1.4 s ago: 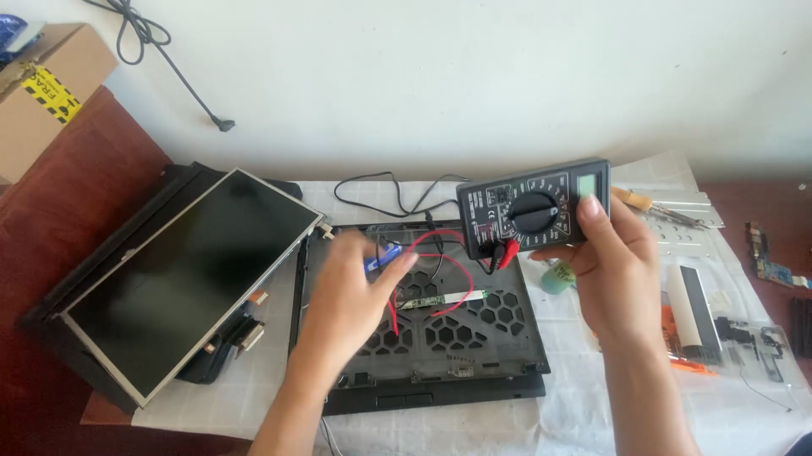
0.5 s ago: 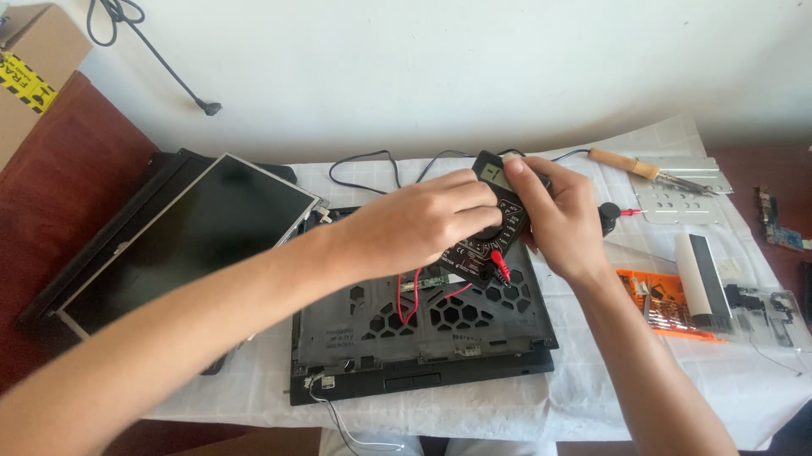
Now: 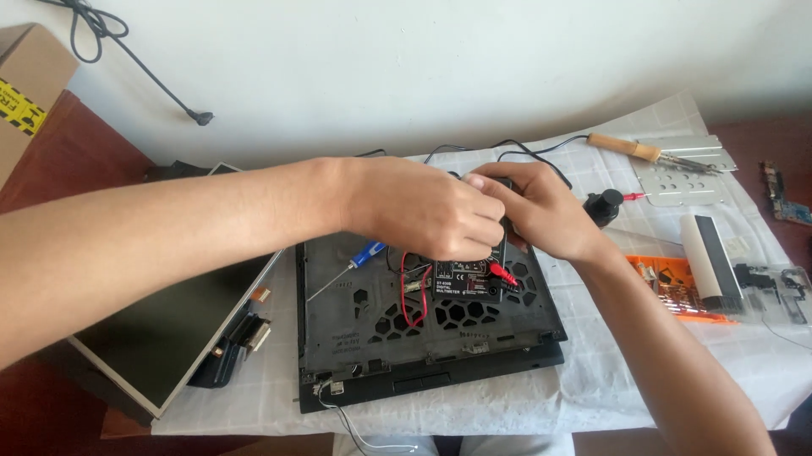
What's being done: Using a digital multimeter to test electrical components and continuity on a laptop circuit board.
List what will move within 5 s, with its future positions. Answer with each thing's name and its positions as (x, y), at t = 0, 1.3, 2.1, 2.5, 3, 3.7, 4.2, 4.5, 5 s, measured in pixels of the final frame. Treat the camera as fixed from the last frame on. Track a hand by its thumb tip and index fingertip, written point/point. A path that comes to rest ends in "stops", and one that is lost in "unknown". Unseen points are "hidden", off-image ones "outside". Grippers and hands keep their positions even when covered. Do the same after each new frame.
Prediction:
black digital multimeter: (469, 263) (295, 205) (297, 250) (213, 250) (342, 260) (348, 264) (371, 279) (384, 277) (392, 282)
black test probe with lead: hidden (428, 201) (529, 125) (563, 123) (503, 231) (507, 232) (497, 260) (523, 262) (533, 275)
left hand: (475, 216)/(451, 235) (305, 228)/(310, 217) (316, 263)/(294, 246) (235, 261)/(198, 236) (350, 272)/(325, 245) (380, 289)/(332, 257) (391, 323)/(360, 262) (403, 320)/(372, 268) (417, 327)/(386, 275)
right hand: (473, 178)/(467, 211) (428, 270)/(419, 231) (507, 116)/(491, 116) (555, 107)/(550, 109) (497, 179)/(487, 193) (535, 170)/(495, 192) (551, 198)/(493, 225) (551, 213)/(503, 233) (481, 260)/(475, 250)

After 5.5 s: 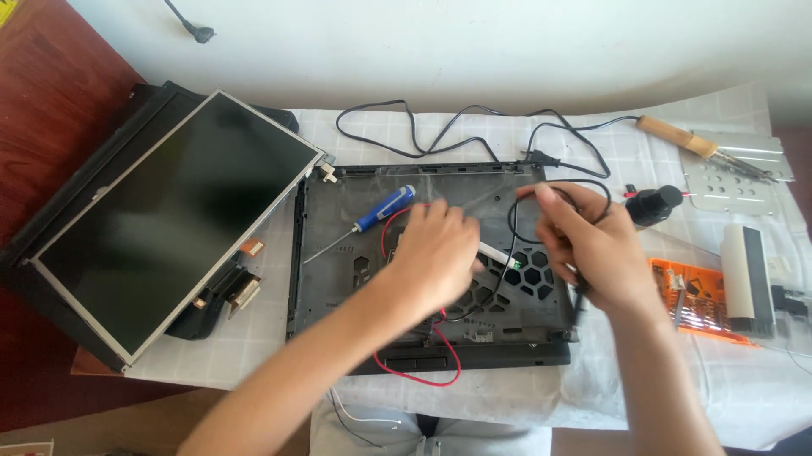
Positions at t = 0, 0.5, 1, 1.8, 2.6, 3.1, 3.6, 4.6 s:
black test probe with lead: (580, 294) (518, 270) (526, 238) (530, 256) (493, 180) (490, 178) (506, 186) (509, 195)
red test lead: (390, 225) (473, 186) (439, 157) (455, 169) (431, 152) (423, 133) (400, 100) (405, 146)
narrow green circuit board: (492, 252) (492, 252) (492, 252) (478, 211) (446, 182) (442, 187) (446, 203) (446, 204)
left hand: (481, 267)/(465, 233) (466, 201)/(460, 205) (453, 195)/(459, 204) (464, 226)/(451, 226) (461, 192)/(455, 214) (455, 185)/(440, 211) (410, 146)/(424, 166) (424, 195)/(422, 192)
right hand: (541, 191)/(517, 198) (535, 195)/(496, 205) (554, 153)/(507, 175) (554, 238)/(538, 235) (494, 159)/(527, 106) (480, 178)/(464, 185) (491, 191)/(478, 200) (491, 205)/(482, 218)

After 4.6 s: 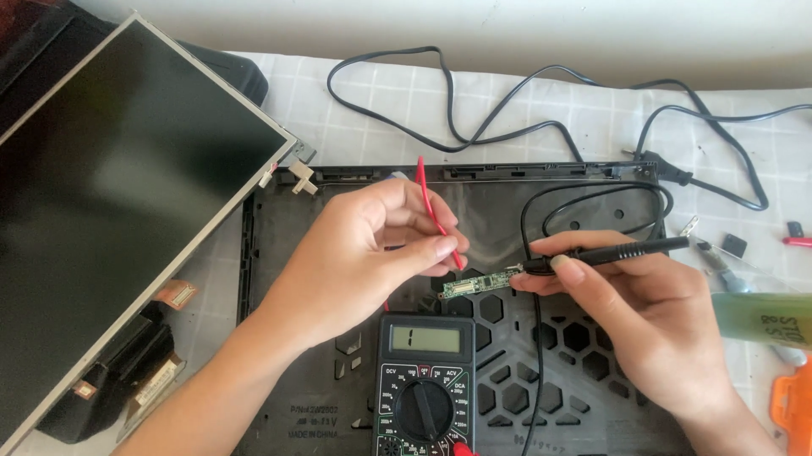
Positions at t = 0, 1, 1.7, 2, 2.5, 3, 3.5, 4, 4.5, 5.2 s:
black test probe with lead: (604, 255) (625, 255) (612, 270) (601, 260) (593, 269) (590, 276) (593, 282) (591, 285) stops
narrow green circuit board: (495, 280) (515, 271) (504, 286) stops
left hand: (453, 246)/(451, 240) (468, 256)/(459, 251) (474, 278)/(467, 267) (470, 281)/(461, 272) (473, 284)/(458, 272) (474, 276)/(459, 267) (473, 276)/(461, 267) (476, 278)/(461, 268) (474, 278)/(462, 269) (473, 276)/(459, 275)
right hand: (567, 267)/(546, 283) (580, 264)/(556, 255) (573, 282)/(548, 294) (559, 278)/(559, 263) (552, 285)/(551, 265) (549, 288)/(543, 279) (550, 292)/(547, 280) (549, 294)/(544, 283) (547, 299)/(542, 284) (546, 300)/(542, 285)

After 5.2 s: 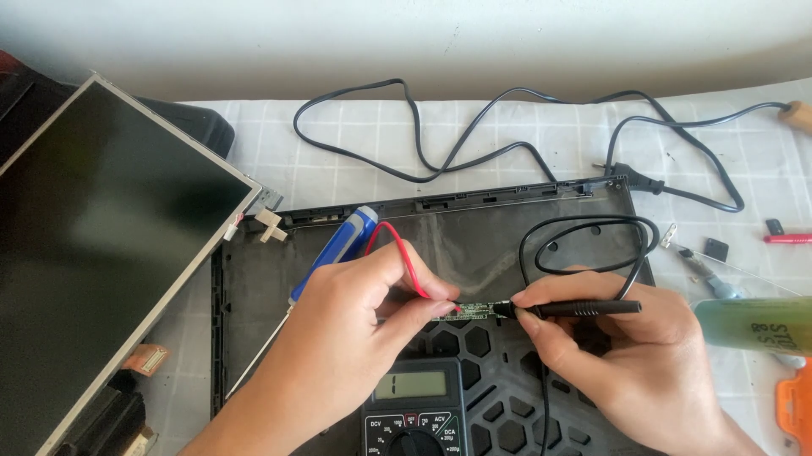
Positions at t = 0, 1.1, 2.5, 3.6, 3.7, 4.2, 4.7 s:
red test lead: (400, 242) (402, 248) (412, 253) (414, 254) (414, 254) (413, 252) (408, 248)

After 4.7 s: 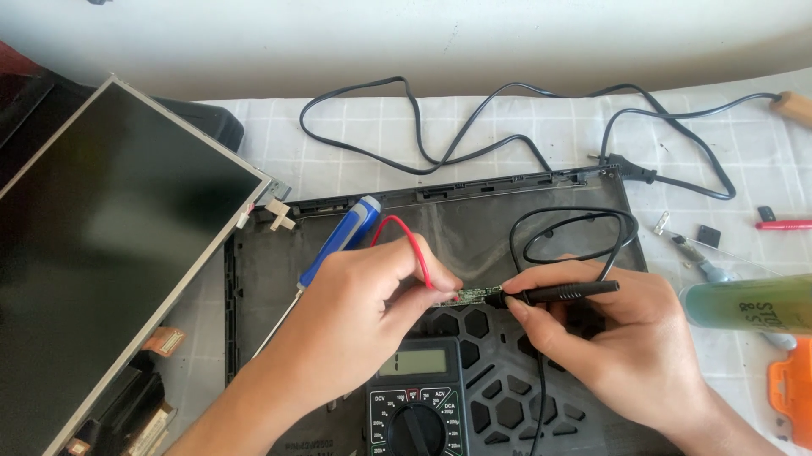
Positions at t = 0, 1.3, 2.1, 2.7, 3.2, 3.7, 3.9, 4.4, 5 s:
black test probe with lead: (554, 293) (558, 292) (565, 290) (565, 291) (567, 293) (567, 292) (567, 293) (564, 296) (571, 290)
red test lead: (411, 234) (395, 237) (396, 236) (392, 235) (392, 236) (392, 236) (393, 236) (392, 237) (408, 247)
narrow green circuit board: (478, 295) (473, 299) (475, 298) (475, 299) (475, 302) (475, 303) (473, 303) (468, 311) (485, 308)
left hand: (451, 296)/(443, 292) (441, 291)/(418, 299) (440, 294)/(415, 296) (442, 293)/(419, 298) (443, 294)/(418, 299) (443, 296)/(418, 298) (440, 295)/(418, 295) (442, 296)/(417, 295) (460, 325)/(443, 316)
right hand: (521, 306)/(515, 297) (522, 306)/(515, 293) (527, 302)/(519, 289) (527, 304)/(522, 289) (528, 306)/(522, 293) (528, 306)/(522, 293) (528, 305)/(522, 294) (525, 308)/(520, 295) (528, 296)/(530, 282)

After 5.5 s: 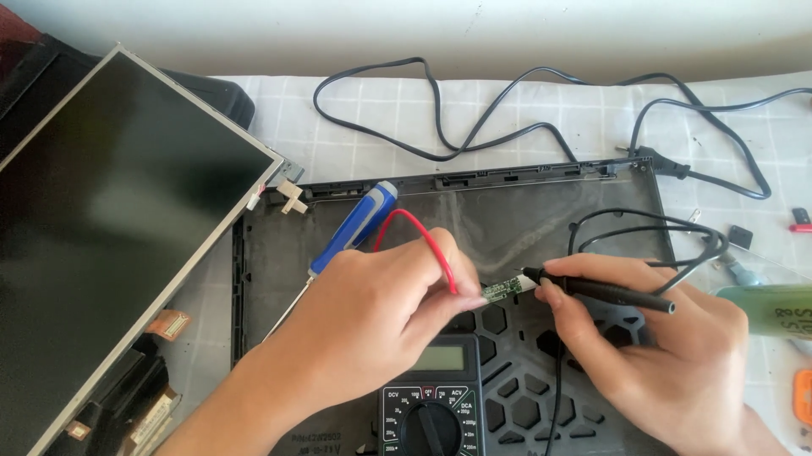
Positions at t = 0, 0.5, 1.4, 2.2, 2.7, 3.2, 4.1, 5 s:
black test probe with lead: (598, 290) (595, 284) (628, 233) (606, 252) (606, 250) (603, 261) (601, 266) (610, 274)
red test lead: (426, 234) (429, 238) (398, 206) (400, 213) (402, 214) (403, 214) (404, 221) (406, 225)
narrow green circuit board: (501, 290) (503, 286) (512, 263) (497, 274) stops
left hand: (473, 297)/(457, 291) (474, 301)/(459, 295) (455, 251)/(436, 250) (443, 265)/(426, 262) (444, 264)/(422, 257) (446, 265)/(422, 266) (434, 265)/(426, 266) (428, 268)/(428, 269)
right hand: (555, 283)/(559, 267) (554, 277)/(559, 261) (583, 251)/(576, 229) (566, 260)/(556, 252) (572, 266)/(561, 255) (561, 275)/(556, 268) (558, 278)/(553, 273) (566, 280)/(560, 273)

